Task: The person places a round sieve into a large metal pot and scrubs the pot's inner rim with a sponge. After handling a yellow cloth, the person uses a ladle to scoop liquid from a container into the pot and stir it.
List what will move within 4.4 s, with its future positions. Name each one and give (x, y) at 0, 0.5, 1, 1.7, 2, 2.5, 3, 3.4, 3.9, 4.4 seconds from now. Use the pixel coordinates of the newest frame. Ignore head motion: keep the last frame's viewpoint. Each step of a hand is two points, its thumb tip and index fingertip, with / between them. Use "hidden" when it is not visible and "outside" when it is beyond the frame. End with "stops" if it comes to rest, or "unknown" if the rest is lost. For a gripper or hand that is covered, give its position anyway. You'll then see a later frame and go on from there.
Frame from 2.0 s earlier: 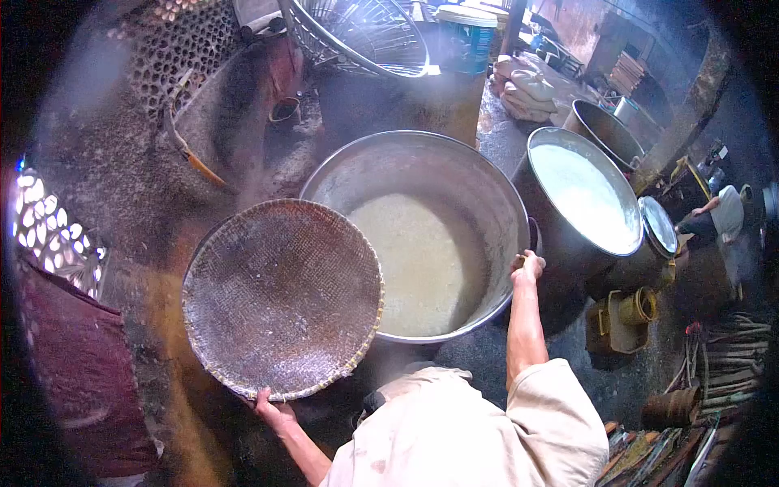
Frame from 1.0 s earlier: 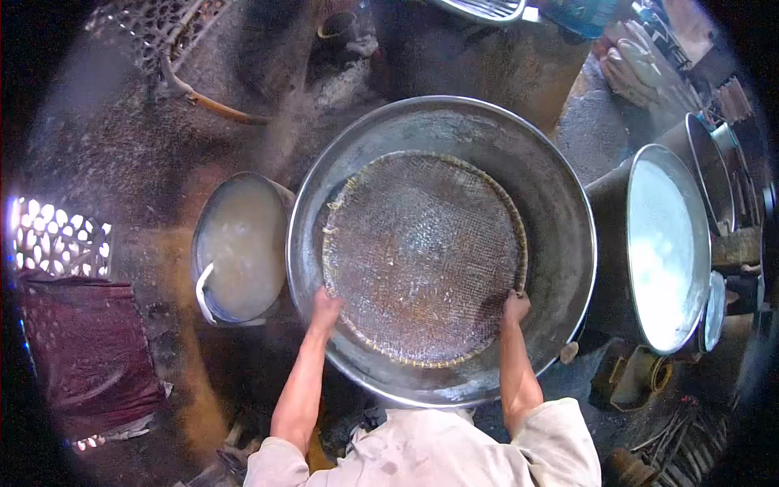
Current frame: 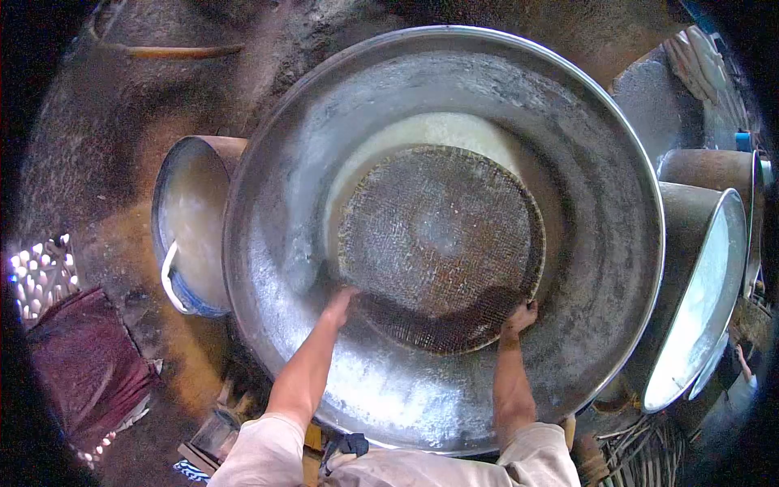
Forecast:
flat gray scrubbing pad: hidden hidden hidden hidden hidden (67, 216) (451, 298) (612, 237) (400, 90) (613, 231)
left hand: (357, 290)/(359, 288) (363, 287)/(364, 284) (383, 330)/(385, 316) (109, 279)/(107, 268) (85, 245)/(92, 233) (79, 230)/(78, 226) (261, 218)/(247, 190) (267, 213)/(261, 211) (264, 234)/(257, 237) (257, 229)/(250, 232)
right hand: (520, 300)/(522, 298) (524, 292)/(527, 290) (495, 295)/(500, 283) (273, 270)/(274, 235) (113, 298)/(103, 273) (86, 281)/(81, 249) (480, 322)/(492, 280) (610, 254)/(623, 230) (421, 101)/(405, 92) (608, 237)/(613, 222)

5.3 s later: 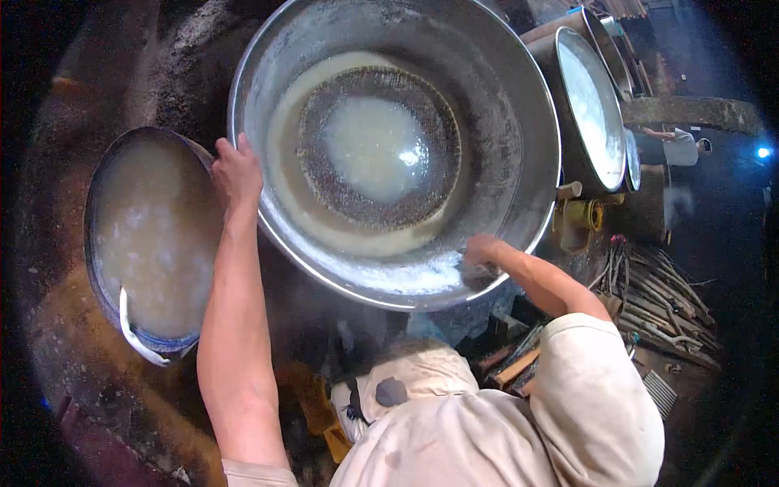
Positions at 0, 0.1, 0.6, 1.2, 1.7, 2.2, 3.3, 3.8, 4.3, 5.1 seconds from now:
flat gray scrubbing pad: (475, 269) (449, 280) (325, 254) (270, 84) (463, 68) (504, 117) (356, 299) (321, 57) (496, 132) (508, 191)
left hand: (242, 136)/(232, 150) (242, 137)/(230, 150) (249, 131)/(239, 145) (219, 200)/(211, 201) (190, 220)/(176, 224) (207, 191)/(203, 201) (236, 172)/(236, 189) (219, 213)/(208, 221) (204, 218)/(193, 228) (223, 195)/(221, 208)
right hand: (470, 262)/(472, 259) (458, 286)/(452, 275) (317, 246)/(322, 254) (279, 68)/(270, 69) (466, 69)/(466, 63) (498, 123)/(500, 119) (344, 290)/(349, 292) (328, 46)/(317, 47) (487, 126)/(485, 126) (497, 197)/(497, 193)

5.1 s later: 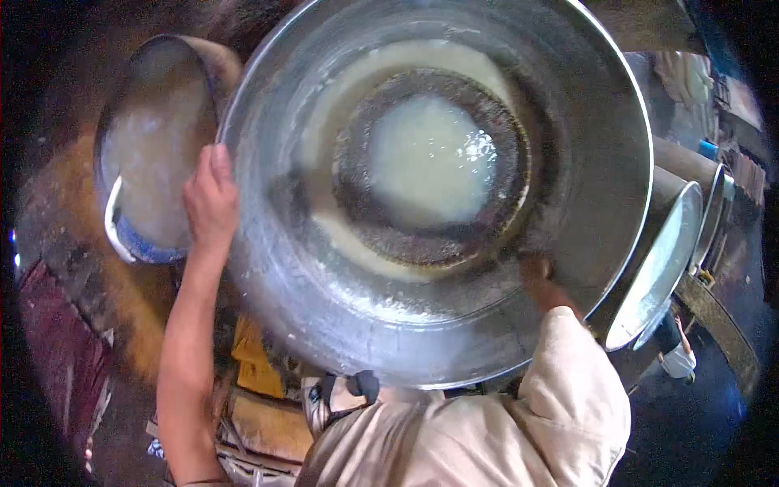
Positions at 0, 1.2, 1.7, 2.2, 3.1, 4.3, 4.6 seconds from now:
flat gray scrubbing pad: (532, 259) (477, 48) (535, 180) (556, 160) (298, 229) (343, 264) (382, 267)
left hand: (221, 148)/(220, 154) (185, 175)/(175, 172) (188, 165)/(178, 159) (190, 165)/(183, 163) (197, 173)/(194, 178) (222, 171)/(221, 179) (232, 168)/(233, 173)
right hand: (518, 256)/(522, 252) (491, 52)/(482, 44) (546, 171)/(542, 170) (541, 167)/(544, 153) (298, 219)/(304, 220) (341, 260)/(346, 242) (384, 266)/(390, 256)

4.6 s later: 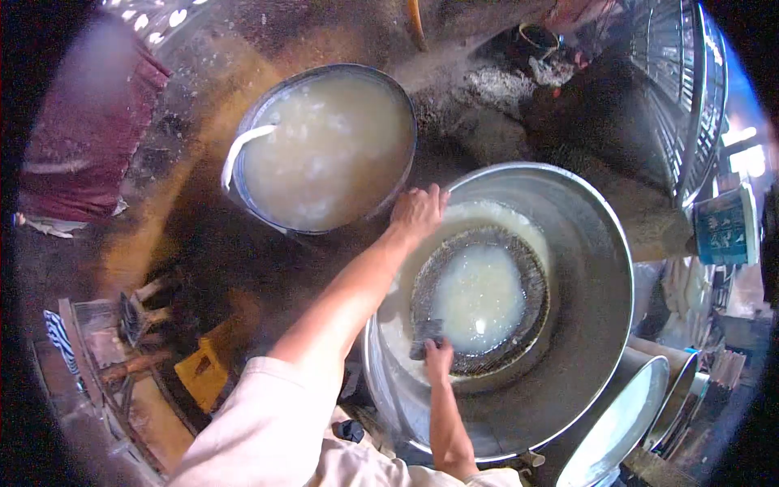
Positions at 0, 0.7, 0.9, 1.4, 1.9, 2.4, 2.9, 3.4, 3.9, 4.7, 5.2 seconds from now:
flat gray scrubbing pad: (427, 338) (383, 60) outside outside outside hidden hidden hidden hidden hidden hidden
yellow cloth: (212, 365) (212, 365) (212, 365) (212, 365) (212, 365) (212, 365) (212, 365) (217, 360) (212, 355) (84, 329) hidden
left hand: (448, 194)/(432, 197) (323, 262)/(327, 257) (213, 241)/(222, 234) (137, 246)/(143, 241) (154, 245)/(160, 244) (170, 285)/(171, 281) (228, 378)/(229, 375) (282, 415)/(284, 411) (251, 376)/(254, 371) unknown
right hand: (431, 338)/(438, 334) (377, 83)/(399, 72) (233, 5)/outside outside outside (172, 89)/(176, 82) (184, 285)/(194, 293) (228, 361)/(236, 365) (200, 313)/(206, 311) (62, 310)/(48, 288) (76, 278)/(78, 278)

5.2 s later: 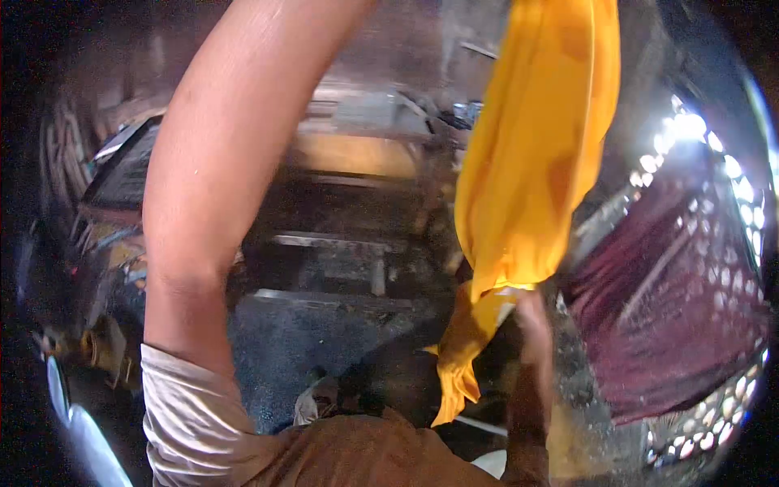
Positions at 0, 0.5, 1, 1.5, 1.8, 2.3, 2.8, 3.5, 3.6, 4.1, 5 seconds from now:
yellow cloth: (529, 183) (743, 166) hidden (234, 47) (243, 64) (243, 64) hidden hidden hidden hidden hidden
left hand: (646, 15)/(652, 30) (761, 239)/(751, 219) unknown

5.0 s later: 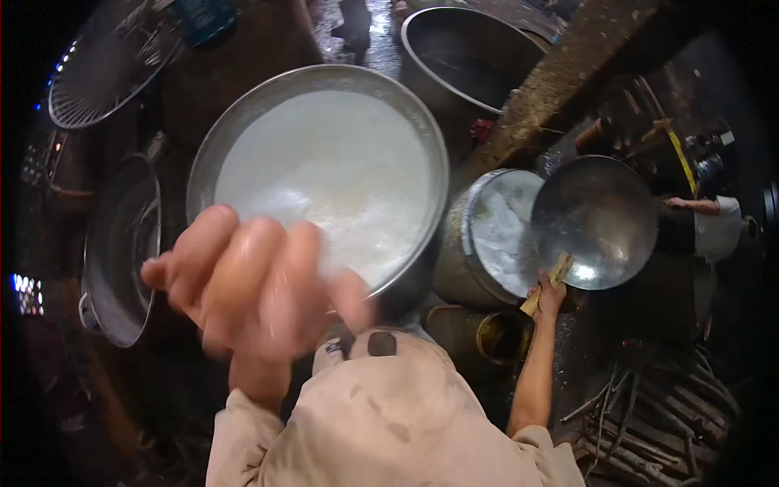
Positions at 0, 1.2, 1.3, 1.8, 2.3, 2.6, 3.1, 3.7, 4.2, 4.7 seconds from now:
wide metal ladle with wooden handle: (593, 224) (526, 224) (524, 228) (447, 212) (302, 222) (300, 227) (403, 149) (533, 220) (515, 221) (524, 219)
left hand: (173, 302)/(213, 305) (269, 346)/(269, 344) (259, 346)/(260, 343) (225, 294)/(231, 296) (227, 291)/(235, 299) (225, 288)/(230, 297) (223, 284)/(231, 292) (247, 295)/(250, 304) (250, 298)/(249, 308) (226, 295)/(233, 294)
right hand: (544, 271)/(546, 273) (524, 282)/(527, 283) (525, 285)/(528, 286) (468, 284)/(471, 285) (315, 281)/(319, 280) (312, 280)/(316, 278) (437, 199)/(454, 191) (540, 266)/(546, 260) (509, 265)/(510, 268) (529, 278)/(530, 281)

